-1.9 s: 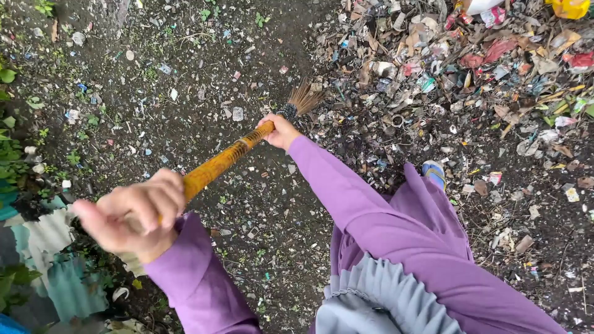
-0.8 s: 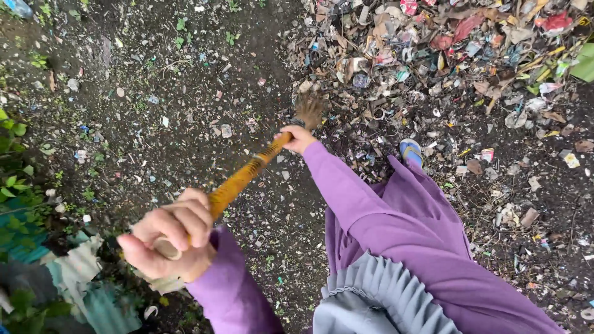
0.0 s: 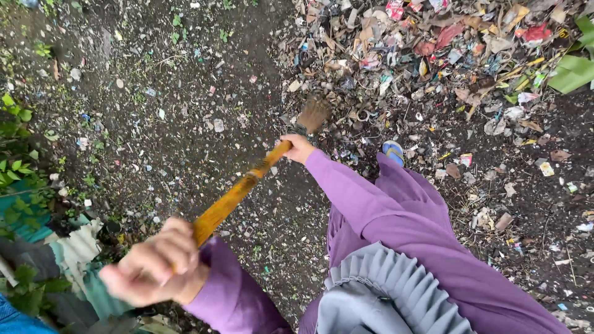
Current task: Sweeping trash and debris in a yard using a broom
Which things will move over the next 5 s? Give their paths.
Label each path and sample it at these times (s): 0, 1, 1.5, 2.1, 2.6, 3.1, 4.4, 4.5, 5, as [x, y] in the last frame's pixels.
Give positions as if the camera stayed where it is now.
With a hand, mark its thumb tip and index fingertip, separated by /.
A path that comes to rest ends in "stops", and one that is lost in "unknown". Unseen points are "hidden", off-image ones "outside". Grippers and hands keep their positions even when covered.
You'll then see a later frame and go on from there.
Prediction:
stick broom with yellow bamboo handle: [255, 174] [284, 140] [285, 150] [321, 143] [294, 149] [326, 143] [319, 200] [329, 190] [354, 169]
left hand: [95, 285]/[158, 291] [269, 134]/[272, 147] [216, 203]/[225, 211] [309, 167]/[304, 172] [285, 198]/[280, 210] [311, 183]/[302, 193] [329, 250]/[326, 264] [330, 232]/[328, 242] [347, 225]/[336, 237]
right hand: [282, 137]/[285, 135] [317, 116]/[320, 117] [330, 91]/[333, 93] [343, 101]/[346, 102] [307, 107]/[310, 110] [355, 96]/[353, 98] [325, 156]/[326, 156] [343, 148]/[344, 148] [383, 111]/[385, 113]

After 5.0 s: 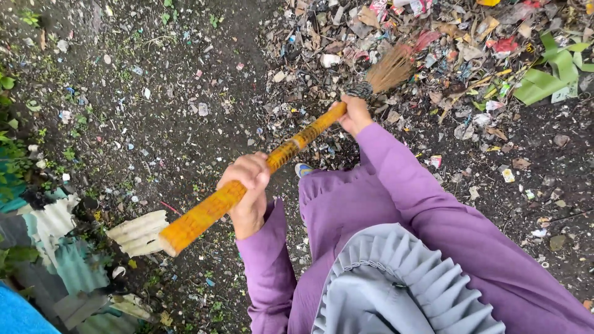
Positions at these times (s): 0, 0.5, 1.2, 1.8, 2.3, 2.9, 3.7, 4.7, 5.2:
stick broom with yellow bamboo handle: [299, 141] [240, 145] [173, 147] [189, 108] [169, 77] outside outside outside outside
left hand: [266, 178]/[253, 186] [202, 168]/[194, 179] [131, 180]/[117, 192] [129, 126]/[115, 132] [117, 62]/[101, 72] outside outside outside outside
right hand: [342, 96]/[345, 98] [277, 116]/[282, 116] [209, 102]/[213, 105] [241, 75]/[244, 78] [208, 72]/[209, 68] outside outside outside outside

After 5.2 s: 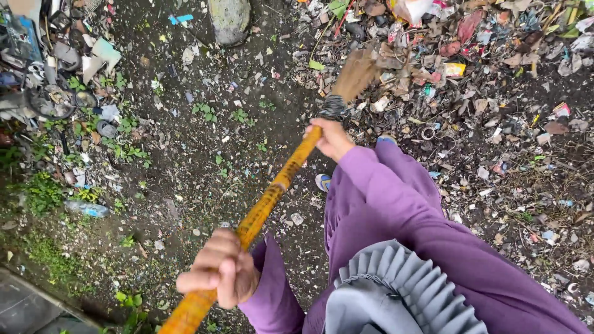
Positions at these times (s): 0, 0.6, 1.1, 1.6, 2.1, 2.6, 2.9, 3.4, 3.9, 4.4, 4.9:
stick broom with yellow bamboo handle: [286, 174] [267, 148] [227, 160] [262, 145] [269, 140] [273, 130] [291, 106] [302, 164] [331, 157] [260, 209] [277, 188]
left hand: [229, 255]/[218, 275] [196, 171]/[187, 178] [198, 195]/[188, 204] [182, 181]/[167, 189] [240, 171]/[231, 179] [208, 169]/[190, 175] [237, 111]/[221, 115] [291, 244]/[284, 256] [289, 197]/[279, 194] [227, 244]/[218, 246] [203, 238]/[190, 244]
right hand: [312, 118]/[313, 118] [313, 122]/[315, 123] [245, 121]/[251, 119] [303, 108]/[311, 105] [294, 109]/[300, 107] [311, 90]/[318, 88] [324, 83]/[331, 83] [310, 119]/[310, 114] [354, 131]/[353, 126] [275, 179]/[277, 176] [319, 146]/[330, 142]

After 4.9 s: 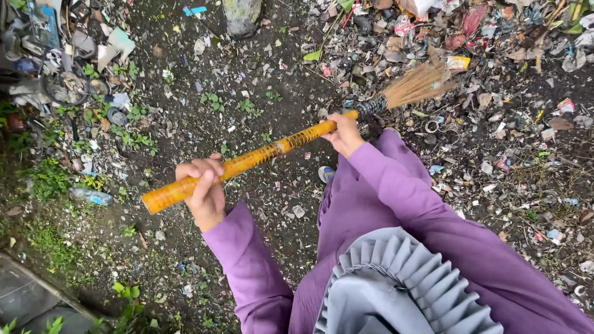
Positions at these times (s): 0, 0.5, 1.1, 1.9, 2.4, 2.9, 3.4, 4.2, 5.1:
stick broom with yellow bamboo handle: [283, 146] [251, 156] [239, 174] [245, 88] [185, 99] [185, 74] [115, 149] [102, 152] [3, 79]
left hand: [212, 172]/[199, 177] [227, 188]/[218, 192] [196, 236]/[187, 240] [176, 120]/[166, 124] [140, 98]/[131, 101] [95, 84]/[83, 82] [24, 158]/[9, 159] [30, 157]/[24, 163] outside
right hand: [325, 115]/[335, 115] [268, 130]/[272, 127] [263, 128]/[268, 124] [285, 62]/[295, 64] [214, 95]/[215, 90] [238, 58]/[243, 56] [167, 146]/[166, 146] [143, 130]/[146, 129] [41, 85]/[51, 86]

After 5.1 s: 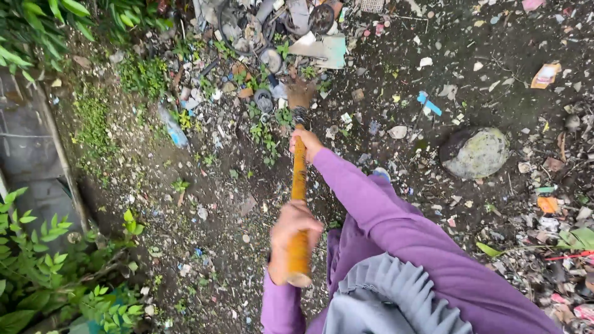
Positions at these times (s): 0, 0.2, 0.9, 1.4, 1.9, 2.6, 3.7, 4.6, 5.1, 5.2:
stick broom with yellow bamboo handle: [299, 174] [281, 162] [274, 108] [337, 97] [257, 25] outside outside outside outside outside
rectangular piece of woven mesh: [372, 5] [372, 5] [372, 5] [372, 5] [372, 5] [372, 5] outside outside outside outside
left hand: [313, 224]/[307, 228] [262, 236]/[248, 233] [261, 126]/[253, 128] [275, 63]/[270, 66] [219, 8]/[215, 6] outside outside outside outside outside
right hand: [290, 139]/[292, 138] [291, 125]/[292, 123] [286, 80]/[291, 81] [369, 102]/[373, 103] [277, 26]/[282, 28] outside outside outside outside outside

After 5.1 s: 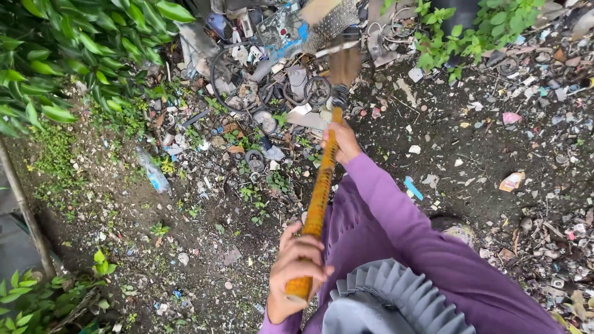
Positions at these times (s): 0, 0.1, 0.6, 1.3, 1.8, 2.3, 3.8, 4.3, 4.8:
stick broom with yellow bamboo handle: [328, 164] [353, 172] [346, 131] [312, 199] [281, 252] [216, 266] [195, 280] [200, 322] outside
rectangular piece of woven mesh: [334, 23] [334, 41] stops
left hand: [332, 272]/[323, 272] [339, 270]/[331, 267] [347, 170]/[339, 174] [295, 253]/[287, 256] outside outside outside outside outside
right hand: [328, 126]/[332, 115] [358, 136]/[361, 130] [354, 97]/[358, 95] [316, 172]/[324, 162] [295, 206]/[300, 204] [223, 209]/[228, 204] [209, 223]/[210, 219] [225, 270]/[228, 264] [179, 287]/[185, 281]

